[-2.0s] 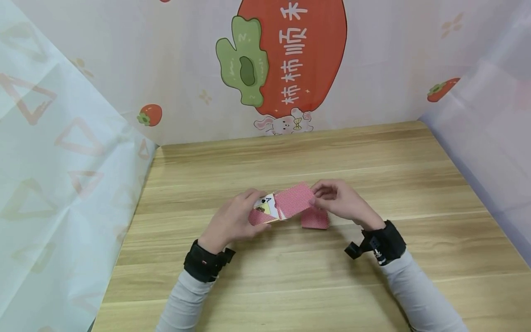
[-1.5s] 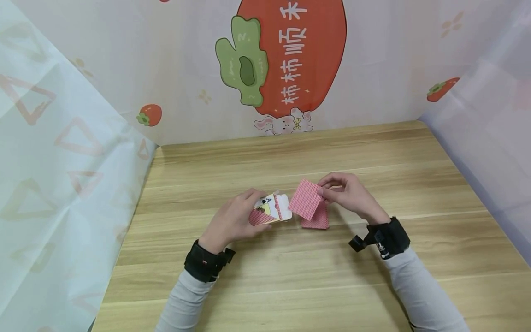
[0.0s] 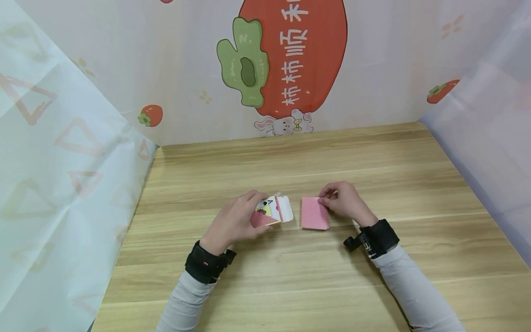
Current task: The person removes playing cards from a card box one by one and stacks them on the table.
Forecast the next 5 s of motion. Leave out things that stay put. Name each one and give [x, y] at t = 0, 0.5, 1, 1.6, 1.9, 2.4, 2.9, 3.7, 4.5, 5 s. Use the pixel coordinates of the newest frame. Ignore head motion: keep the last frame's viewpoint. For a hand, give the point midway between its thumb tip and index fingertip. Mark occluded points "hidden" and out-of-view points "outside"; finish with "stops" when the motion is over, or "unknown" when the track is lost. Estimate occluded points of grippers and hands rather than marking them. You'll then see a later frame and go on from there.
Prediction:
playing card box: [265, 212] [267, 213] [271, 216] [275, 220] [277, 221] [274, 219] [267, 214] stops
red-backed playing card: hidden hidden hidden hidden hidden [292, 215] [293, 209] [308, 194] [313, 211] [314, 212]
left hand: [266, 214] [267, 215] [271, 219] [277, 222] [279, 224] [276, 222] [269, 216] [264, 213] stops
right hand: [317, 201] [315, 199] [300, 205] [288, 219] [289, 221] [289, 220] [298, 208] [317, 189] [316, 199] [317, 201]

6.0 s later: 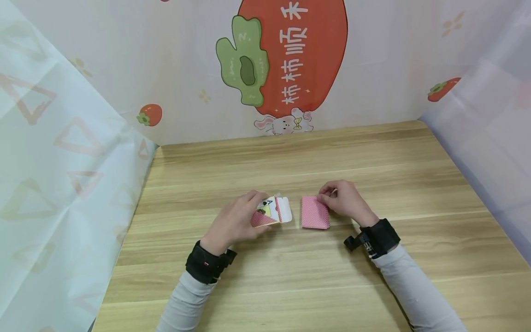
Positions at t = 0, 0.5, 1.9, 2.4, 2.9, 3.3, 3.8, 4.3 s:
playing card box: [265, 212] [272, 216] [275, 219] [268, 213] stops
red-backed playing card: hidden hidden [294, 215] [295, 207] [305, 199] [313, 200] [314, 208] [314, 211]
left hand: [265, 215] [272, 219] [276, 221] [269, 216] stops
right hand: [315, 198] [298, 205] [292, 220] [301, 208] [311, 192] [317, 189] [318, 197] [317, 199]

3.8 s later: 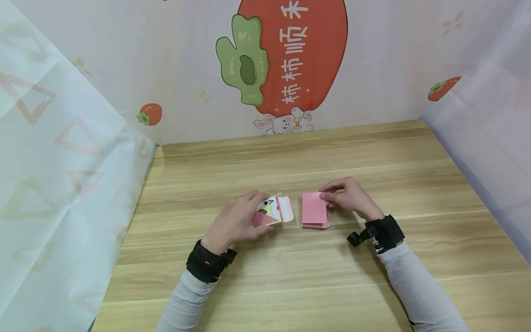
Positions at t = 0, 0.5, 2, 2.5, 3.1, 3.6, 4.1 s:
playing card box: [265, 211] [266, 211] [272, 216] [276, 219] [278, 220] [274, 217] [264, 210]
red-backed playing card: hidden hidden hidden hidden hidden [295, 213] [298, 200]
left hand: [266, 215] [266, 215] [274, 219] [278, 221] [279, 223] [276, 219] [265, 212]
right hand: [318, 196] [317, 199] [297, 206] [289, 217] [290, 219] [295, 214] [309, 198]

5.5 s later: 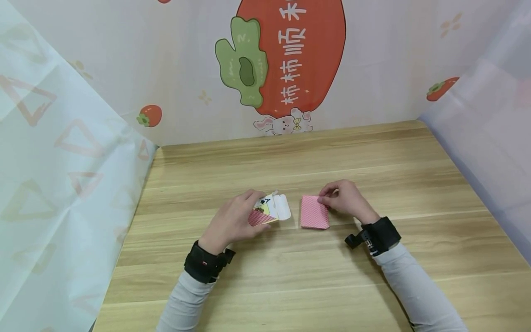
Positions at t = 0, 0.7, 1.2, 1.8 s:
playing card box: [263, 210] [269, 220] [273, 225] [273, 214]
right hand: [317, 201] [296, 202] [284, 218] [285, 219]

